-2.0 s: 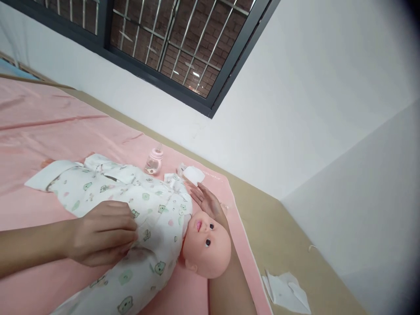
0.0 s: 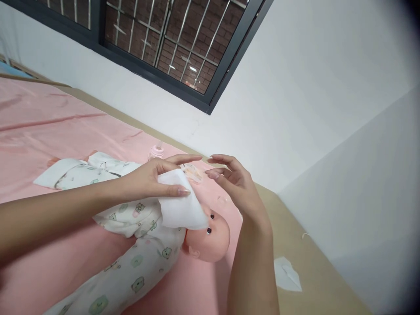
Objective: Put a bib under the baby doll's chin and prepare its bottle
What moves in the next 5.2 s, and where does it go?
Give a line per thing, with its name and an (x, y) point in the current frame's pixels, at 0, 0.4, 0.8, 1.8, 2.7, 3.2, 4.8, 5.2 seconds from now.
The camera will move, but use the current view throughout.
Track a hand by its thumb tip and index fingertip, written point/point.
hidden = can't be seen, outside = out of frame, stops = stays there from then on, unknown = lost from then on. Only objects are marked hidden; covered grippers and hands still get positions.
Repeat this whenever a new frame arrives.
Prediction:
white folded tissue bib: (181, 203) (183, 227) (185, 233) (186, 225) (191, 213) (190, 210) (189, 224) (189, 230)
left hand: (190, 191)/(186, 193) (195, 217)/(175, 217) (191, 219)/(180, 221) (190, 211)/(186, 216) (191, 200)/(191, 209) (189, 196)/(191, 206) (179, 213)/(192, 229) (181, 214)/(195, 230)
right hand: (212, 172)/(212, 159) (211, 177)/(210, 174) (199, 190)/(200, 186) (204, 187)/(204, 186) stops

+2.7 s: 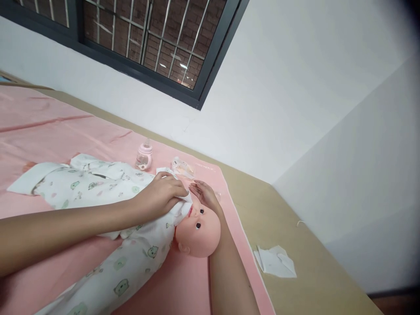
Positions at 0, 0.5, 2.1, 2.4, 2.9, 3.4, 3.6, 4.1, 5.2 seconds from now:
white folded tissue bib: (181, 209) (180, 206) (178, 219) (177, 225) (177, 222) (177, 214) (177, 213) (179, 212) (179, 221)
left hand: (178, 195)/(178, 205) (175, 192)/(179, 201) (165, 210)/(178, 224) (166, 210)/(181, 225) (164, 206)/(181, 216) (173, 201)/(172, 209) (174, 201)/(174, 209) (174, 201)/(182, 207) (168, 202)/(188, 213)

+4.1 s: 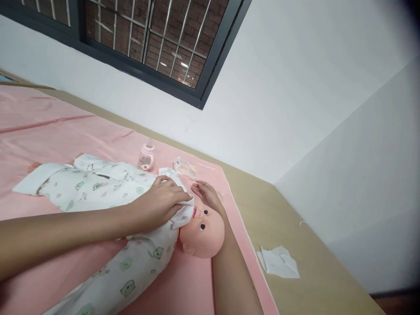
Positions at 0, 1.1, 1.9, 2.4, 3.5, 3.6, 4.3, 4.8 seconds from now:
white folded tissue bib: (184, 214) (184, 222) (181, 217) (181, 216) (183, 214) (183, 214) (184, 217) (186, 214)
left hand: (178, 202)/(186, 208) (173, 204)/(193, 215) (167, 205)/(189, 217) (170, 206)/(189, 218) (170, 203)/(188, 210) (171, 202)/(189, 209) (176, 206)/(193, 215) (180, 202)/(194, 207)

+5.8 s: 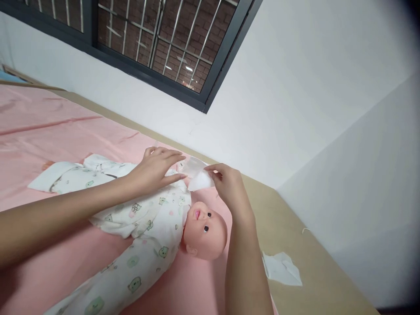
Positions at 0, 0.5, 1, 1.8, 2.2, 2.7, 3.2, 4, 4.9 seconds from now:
white folded tissue bib: (199, 178) (211, 183) (209, 181) (189, 165) stops
pink baby bottle: (152, 158) (152, 158) (150, 156) (151, 156) (151, 156) (151, 156) (151, 157) (147, 155) (172, 157)
clear bottle cap: (223, 199) (223, 199) (223, 199) (223, 199) (223, 199) (223, 199) (223, 199) (226, 197) (217, 158)
left hand: (185, 175)/(186, 158) (152, 147)/(148, 136) (149, 157)/(149, 147) (149, 158)/(146, 145) (149, 159)/(150, 143) (152, 161)/(151, 143) (152, 161)/(154, 149) (149, 161)/(149, 149) (167, 167)/(181, 148)
right hand: (215, 173)/(203, 171) (221, 176)/(215, 175) (220, 180)/(217, 175) (206, 170)/(205, 168) (230, 178)/(231, 177) (217, 199)/(227, 192) (218, 199)/(227, 193) (219, 195)/(232, 191) (218, 156)/(223, 151)

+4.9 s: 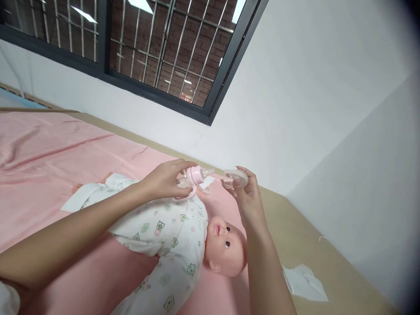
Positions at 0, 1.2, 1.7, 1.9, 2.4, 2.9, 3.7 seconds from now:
pink baby bottle: (191, 177) (196, 185) stops
clear bottle cap: (236, 179) (216, 184) stops
left hand: (188, 187)/(198, 167) (194, 197)/(205, 170) (190, 195)/(200, 174) (190, 196)/(200, 175) (190, 197)/(200, 176) (190, 195)/(202, 176) (191, 194)/(204, 175)
right hand: (235, 176)/(237, 168) (211, 185)/(211, 170) (207, 188)/(209, 173) stops

